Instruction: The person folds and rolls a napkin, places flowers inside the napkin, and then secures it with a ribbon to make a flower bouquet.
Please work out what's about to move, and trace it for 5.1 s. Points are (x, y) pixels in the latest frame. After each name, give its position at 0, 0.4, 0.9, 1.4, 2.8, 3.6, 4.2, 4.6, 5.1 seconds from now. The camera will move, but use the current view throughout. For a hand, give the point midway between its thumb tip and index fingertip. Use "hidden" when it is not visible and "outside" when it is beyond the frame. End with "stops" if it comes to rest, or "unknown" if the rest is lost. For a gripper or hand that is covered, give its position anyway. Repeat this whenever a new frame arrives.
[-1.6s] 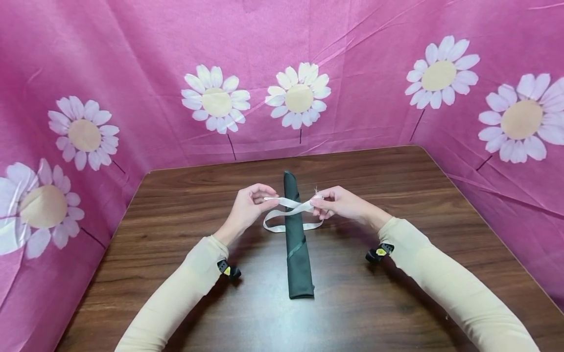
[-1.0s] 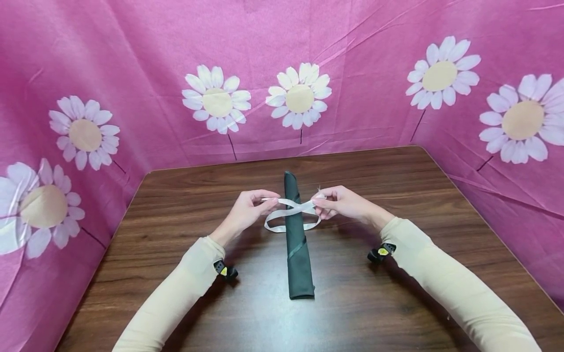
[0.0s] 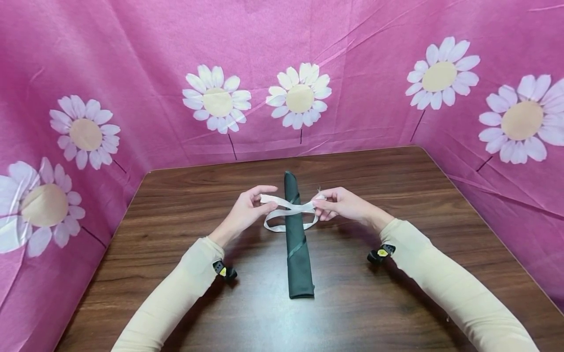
white ribbon: (295, 208) (293, 209) (291, 211) (292, 216) stops
left hand: (283, 199) (288, 209) (288, 216) (287, 237) (284, 258) (287, 211) (290, 219) (291, 224) (293, 228)

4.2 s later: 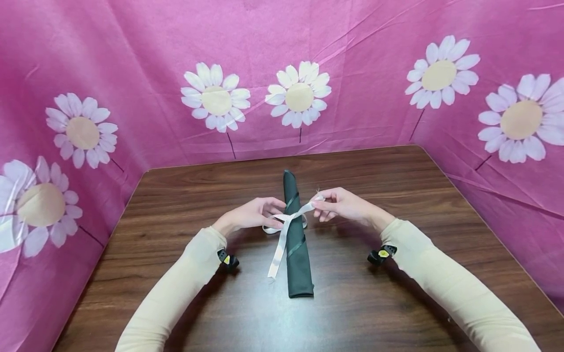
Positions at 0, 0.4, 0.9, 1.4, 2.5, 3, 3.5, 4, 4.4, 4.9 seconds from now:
white ribbon: (289, 218) (290, 219) (290, 219) (290, 221) (293, 218) (293, 220) (294, 217) (294, 213) (295, 211) (294, 205)
left hand: (289, 219) (291, 223) (293, 228) (292, 234) (296, 228) (296, 233) (297, 230) (298, 225) (297, 217) (292, 206)

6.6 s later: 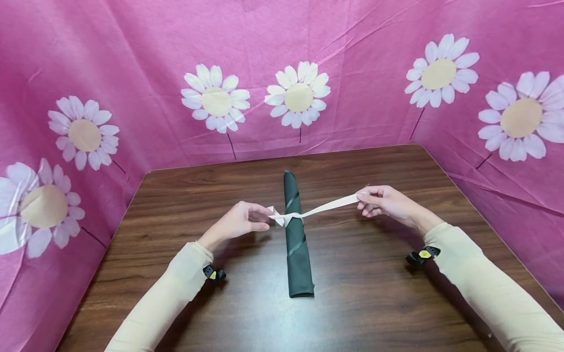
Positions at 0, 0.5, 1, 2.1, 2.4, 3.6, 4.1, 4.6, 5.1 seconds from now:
white ribbon: (294, 216) (294, 221) (295, 220) (294, 208) (294, 204) stops
rolled dark green napkin: (296, 237) (296, 237) (296, 237) (294, 226) (296, 220) (295, 217) (296, 215) stops
left hand: (276, 222) (272, 223) (291, 220) (288, 219) (293, 211) (292, 203) stops
right hand: (364, 199) (369, 197) (318, 231) (312, 217) (308, 209) (306, 207) (303, 205) (308, 203) (310, 204)

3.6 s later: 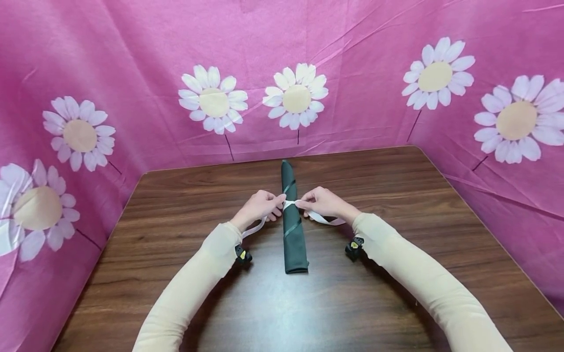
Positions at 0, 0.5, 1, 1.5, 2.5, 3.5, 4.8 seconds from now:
left hand: (290, 205) (290, 203) (290, 203) (288, 204) (287, 202) (287, 202) (284, 236)
right hand: (303, 208) (301, 206) (306, 205) (308, 206) (307, 203) (306, 203) (320, 218)

